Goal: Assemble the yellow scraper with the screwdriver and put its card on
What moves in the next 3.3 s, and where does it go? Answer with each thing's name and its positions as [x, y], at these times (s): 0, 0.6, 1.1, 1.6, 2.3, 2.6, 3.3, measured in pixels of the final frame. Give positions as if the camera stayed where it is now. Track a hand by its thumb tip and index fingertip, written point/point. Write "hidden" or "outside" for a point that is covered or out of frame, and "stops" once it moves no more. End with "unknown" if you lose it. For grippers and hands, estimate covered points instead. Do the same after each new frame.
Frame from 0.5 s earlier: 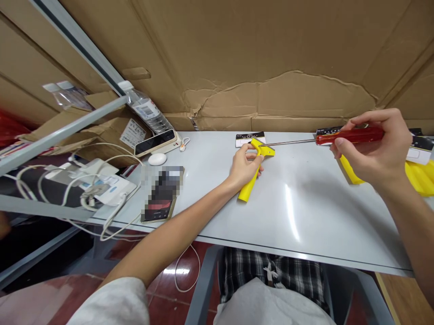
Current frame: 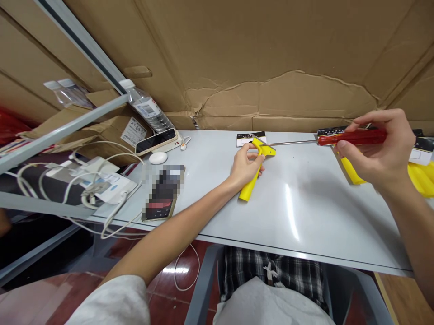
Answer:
red-handled screwdriver: [327, 140] [326, 140] [336, 134] [331, 137] stops
right hand: [335, 149]/[354, 123] [333, 148]/[354, 124] [356, 128]/[368, 129] [348, 132]/[359, 131] [338, 144]/[357, 127] [337, 142]/[355, 131] [338, 142]/[356, 126]

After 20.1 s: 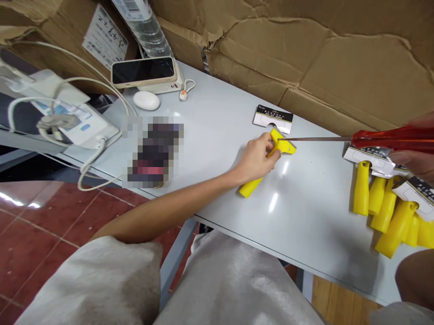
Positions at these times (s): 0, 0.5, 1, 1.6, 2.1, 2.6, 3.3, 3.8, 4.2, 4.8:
yellow scraper: [269, 161] [268, 162] [266, 160] [269, 158] [279, 160] [311, 161] [309, 159] [311, 161] [323, 155] [334, 156]
red-handled screwdriver: hidden hidden [354, 180] [333, 170] [377, 239] stops
black and white card sleeve: [273, 119] [273, 119] [273, 119] [273, 119] [273, 119] [275, 123] [285, 142] [274, 172] [274, 170] [282, 170]
left hand: [279, 152]/[275, 149] [279, 152]/[276, 148] [282, 150]/[279, 143] [288, 148]/[281, 140] [299, 152]/[289, 138] [266, 126]/[265, 109] [279, 153]/[280, 121] [280, 170]/[275, 159] [280, 168]/[286, 154] [286, 159]/[283, 158]

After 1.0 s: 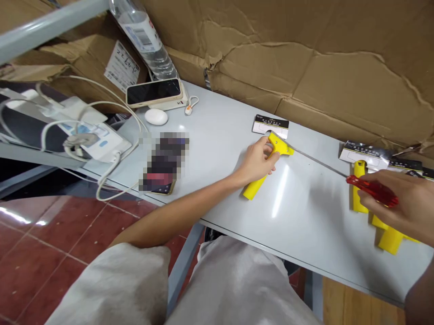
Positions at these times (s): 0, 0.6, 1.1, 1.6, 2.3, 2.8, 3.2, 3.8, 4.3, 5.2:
yellow scraper: [267, 164] [270, 163] [278, 164] [308, 163] [307, 162] [308, 163] [318, 157] [329, 157] [326, 159] [323, 158]
red-handled screwdriver: [350, 179] [327, 168] [353, 203] stops
black and white card sleeve: [271, 127] [271, 127] [271, 127] [273, 130] [283, 147] [274, 175] [275, 174] [283, 173] [289, 173] [280, 183]
left hand: [281, 155]/[278, 148] [286, 152]/[279, 146] [295, 156]/[287, 143] [265, 133]/[263, 119] [279, 157]/[278, 128] [280, 173]/[275, 163] [280, 171]/[285, 158] [285, 162]/[282, 162] [291, 162]/[292, 159] [272, 190]/[282, 167]
right hand: [357, 198]/[366, 188] [326, 178]/[334, 175] [270, 172]/[271, 161] [298, 168]/[298, 159] [301, 168]/[294, 157] [305, 169]/[297, 159] [321, 166]/[308, 152] [329, 162]/[322, 152] [312, 168]/[312, 154] [314, 164]/[314, 154]

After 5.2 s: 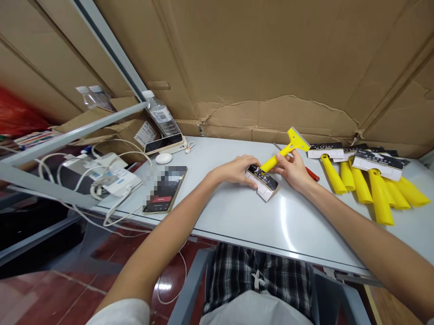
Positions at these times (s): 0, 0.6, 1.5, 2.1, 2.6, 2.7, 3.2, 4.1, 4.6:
yellow scraper: [284, 152] [290, 147] [288, 148] [285, 148] [288, 148] [287, 148] [288, 146] [270, 148] [269, 161]
black and white card sleeve: [262, 181] [265, 165] [265, 166] [266, 168] [268, 168] [267, 167] [267, 163] [265, 158] [270, 158]
left hand: [257, 189]/[261, 170] [263, 173]/[262, 150] [264, 173]/[262, 150] [266, 175]/[264, 151] [267, 174]/[266, 151] [267, 173]/[266, 150] [271, 170]/[259, 146] [270, 163]/[265, 154] [275, 169]/[270, 155]
right hand: [276, 154]/[281, 154] [279, 151]/[284, 149] [277, 152]/[282, 149] [274, 154]/[277, 152] [273, 153]/[276, 154] [272, 154]/[275, 155] [269, 163]/[275, 150] [270, 162]/[268, 154] [272, 160]/[270, 158]

